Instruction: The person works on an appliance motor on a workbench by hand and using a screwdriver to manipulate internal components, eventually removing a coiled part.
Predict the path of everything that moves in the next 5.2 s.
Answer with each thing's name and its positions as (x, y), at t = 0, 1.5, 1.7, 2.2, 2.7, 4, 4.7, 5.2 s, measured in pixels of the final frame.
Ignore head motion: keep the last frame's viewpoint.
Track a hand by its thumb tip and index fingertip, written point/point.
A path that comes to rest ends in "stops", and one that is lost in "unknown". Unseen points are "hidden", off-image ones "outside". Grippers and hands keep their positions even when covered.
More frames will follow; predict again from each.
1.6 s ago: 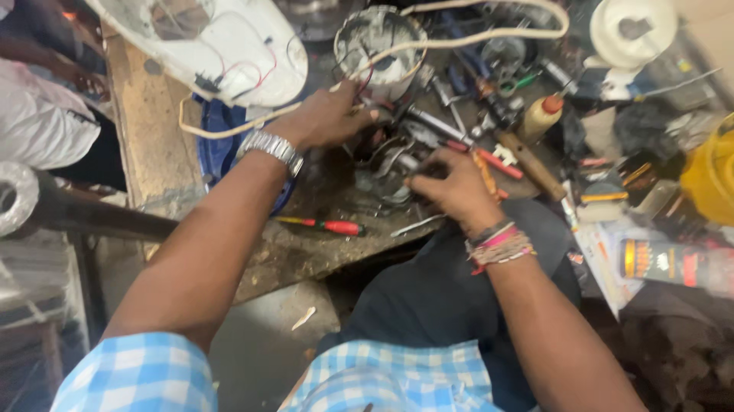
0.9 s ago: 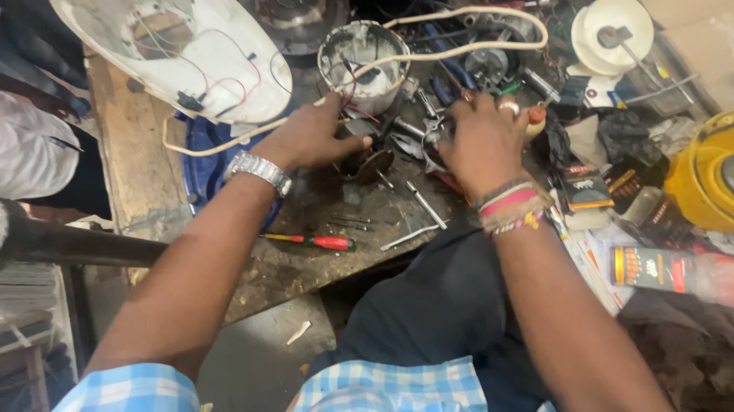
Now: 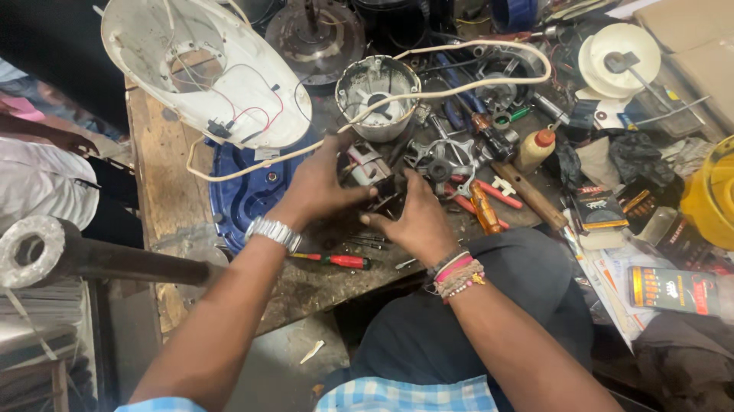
copper-wound rotor with shaft and fan: (387, 192) hidden hidden (380, 193) (389, 199) (376, 195) (378, 195) (403, 223)
left hand: (372, 191)/(346, 138) (309, 92)/(305, 85) (285, 128)/(275, 119) (384, 167)/(337, 156) (384, 167)/(329, 146) (375, 155)/(359, 135) (374, 153)/(357, 134) (363, 145)/(359, 140)
right hand: (363, 218)/(407, 164) (362, 210)/(395, 151) (362, 209)/(394, 150) (365, 209)/(394, 149) (371, 218)/(415, 186) (363, 222)/(400, 188) (366, 224)/(406, 191) (405, 253)/(439, 224)

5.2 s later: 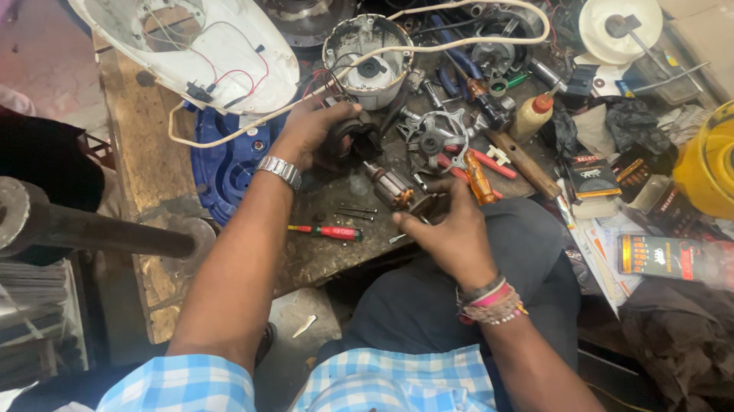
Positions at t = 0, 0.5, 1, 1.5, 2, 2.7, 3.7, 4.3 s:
motor stator with red and black wires: (347, 135) (346, 139) (348, 151) (346, 147) (358, 147) (356, 147) (348, 141) (348, 141)
copper-wound rotor with shaft and fan: (397, 189) (415, 168) (421, 162) (421, 161) (427, 154) (433, 151) (432, 156) (410, 166)
left hand: (355, 108)/(351, 103) (352, 106)/(348, 112) (351, 115)/(353, 124) (352, 113)/(356, 124) (366, 131)/(358, 114) (377, 168)/(354, 116) (429, 173)/(406, 137) (421, 177)/(415, 161)
right hand: (399, 218)/(433, 189) (436, 203)/(450, 170) (441, 192)/(449, 166) (441, 190)/(447, 165) (447, 186)/(453, 163) (451, 181)/(461, 158) (448, 189)/(454, 164) (441, 171)/(444, 153)

